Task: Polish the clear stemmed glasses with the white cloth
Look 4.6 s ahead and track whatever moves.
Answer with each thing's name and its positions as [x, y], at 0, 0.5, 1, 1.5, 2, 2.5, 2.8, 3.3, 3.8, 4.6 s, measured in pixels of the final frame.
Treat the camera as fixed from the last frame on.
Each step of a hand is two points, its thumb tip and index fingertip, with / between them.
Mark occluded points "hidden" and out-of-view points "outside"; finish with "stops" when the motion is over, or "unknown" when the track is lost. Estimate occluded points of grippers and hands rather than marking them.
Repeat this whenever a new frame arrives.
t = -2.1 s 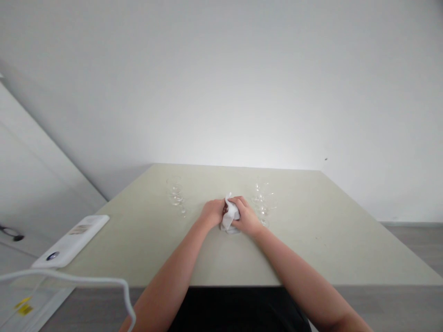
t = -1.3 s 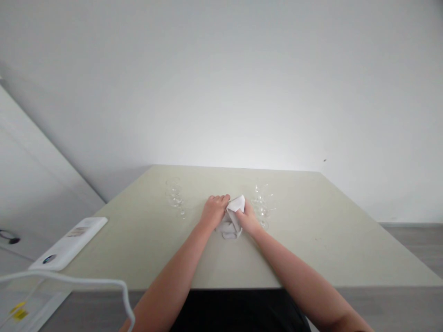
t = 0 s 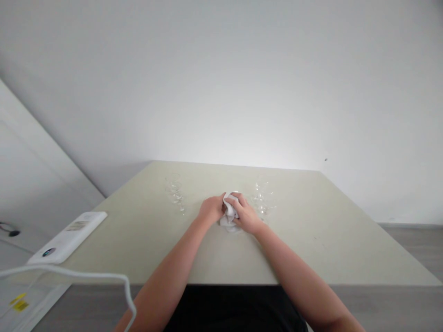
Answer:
white cloth: [230, 212] [235, 212] [235, 218] [237, 221] [237, 220] [237, 220] [238, 220] [238, 210] [240, 214] [230, 219]
clear stemmed glass: [226, 206] [228, 205] [228, 208] [228, 209] [228, 209] [228, 209] [228, 208] [223, 196] [229, 199] [223, 196]
left hand: [226, 205]/[226, 200] [223, 205]/[225, 200] [228, 206]/[229, 207] [227, 207]/[230, 208] [227, 209]/[231, 209] [227, 207]/[229, 207] [228, 207]/[231, 208] [228, 200]/[222, 192] [236, 201]/[233, 195] [230, 193]/[226, 188]
right hand: [232, 217]/[224, 200] [233, 204]/[230, 193] [234, 213]/[233, 214] [236, 214]/[234, 216] [236, 213]/[235, 216] [236, 213]/[233, 215] [232, 212]/[232, 216] [241, 201]/[241, 199] [230, 208]/[228, 204] [228, 212]/[227, 211]

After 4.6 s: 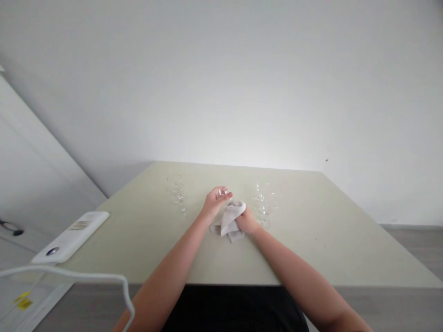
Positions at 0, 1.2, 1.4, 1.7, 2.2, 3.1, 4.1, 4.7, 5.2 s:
white cloth: [231, 219] [233, 227] [233, 226] [232, 221] [229, 230] [227, 250] stops
clear stemmed glass: [224, 196] [229, 196] [228, 196] [225, 193] [227, 191] [236, 196] [247, 190] stops
left hand: [232, 193]/[227, 189] [223, 188]/[232, 186] [232, 194]/[232, 186] [219, 185]/[224, 181] [231, 194]/[225, 178] [241, 209]/[236, 207] [244, 217]/[245, 204] stops
right hand: [229, 212]/[228, 212] [232, 209]/[226, 213] [230, 210]/[226, 210] [237, 204]/[233, 201] [232, 209]/[230, 209] [221, 232]/[220, 233] [224, 231]/[219, 229] stops

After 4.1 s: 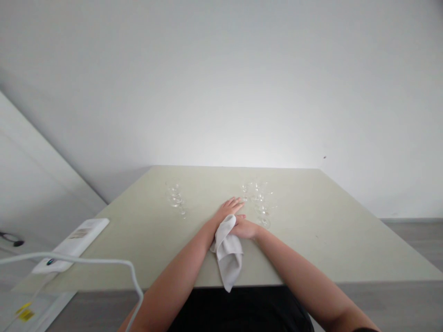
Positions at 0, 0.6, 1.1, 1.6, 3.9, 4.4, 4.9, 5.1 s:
white cloth: [228, 251] [228, 251] [227, 251] [227, 251] hidden hidden [234, 228] [232, 227]
clear stemmed glass: [178, 204] [178, 204] [178, 204] [178, 204] [173, 204] [177, 199] [218, 207] [224, 201]
left hand: [244, 218]/[245, 204] [244, 219]/[244, 204] [244, 217]/[243, 202] [243, 216]/[242, 202] [184, 194]/[162, 189] [188, 195]/[172, 189] [217, 211]/[221, 200] [223, 204]/[228, 204]

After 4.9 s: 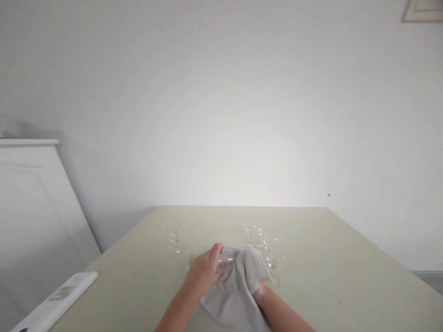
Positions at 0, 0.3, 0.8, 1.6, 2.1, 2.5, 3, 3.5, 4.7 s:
white cloth: [237, 288] [236, 287] [236, 286] [236, 284] [238, 290] [236, 289] [236, 285] [236, 282] [235, 279]
clear stemmed glass: [220, 257] [227, 250] [232, 257] [227, 259] [231, 258] [228, 257] [229, 252] [229, 253] [228, 256]
left hand: [219, 263]/[224, 249] [226, 253]/[231, 253] [229, 252]/[234, 247] [229, 259]/[231, 253] [227, 260]/[230, 249] [228, 256]/[231, 250] [229, 253]/[231, 247] [230, 253]/[232, 249] [228, 259]/[226, 254]

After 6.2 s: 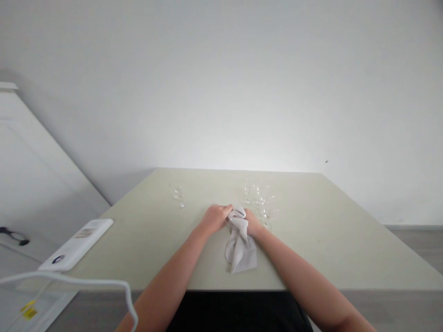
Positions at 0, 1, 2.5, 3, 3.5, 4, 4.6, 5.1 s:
white cloth: [239, 241] [235, 225] [237, 239] [240, 240] [237, 237] [241, 242] [225, 233] [228, 235]
clear stemmed glass: [230, 215] [231, 204] [229, 206] [230, 204] [228, 204] [231, 204] [222, 195] [225, 196]
left hand: [228, 215]/[230, 214] [235, 206]/[235, 201] [230, 211]/[229, 196] [230, 209]/[232, 197] [232, 209]/[233, 197] [229, 210]/[236, 200] [222, 197]/[220, 185] [226, 199]/[225, 188]
right hand: [235, 221]/[235, 224] [239, 206]/[231, 207] [231, 223]/[232, 225] [231, 222]/[230, 223] [231, 219]/[232, 221] [231, 223]/[231, 227] [234, 210]/[229, 213] [230, 215]/[227, 216]

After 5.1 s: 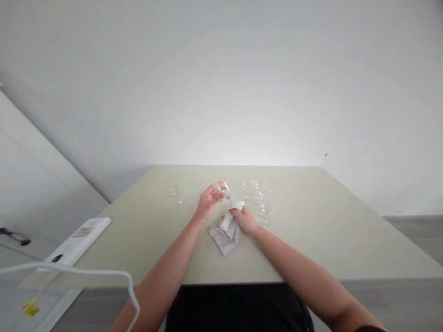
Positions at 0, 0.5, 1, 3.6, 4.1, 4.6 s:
white cloth: [227, 230] [228, 249] [229, 249] [228, 223] stops
clear stemmed glass: [223, 191] [229, 199] [237, 202] hidden hidden hidden
clear stemmed glass: [175, 190] [175, 190] [175, 190] [204, 191] [223, 201] [223, 208]
left hand: [224, 194]/[223, 183] [234, 201]/[229, 187] [238, 214]/[234, 212] [210, 192]/[205, 181] [221, 203]/[226, 197] [223, 209]/[223, 208]
right hand: [228, 210]/[226, 211] [221, 238]/[220, 239] [222, 237]/[219, 237] [238, 201]/[224, 205] [228, 206]/[230, 204] [223, 219]/[225, 207]

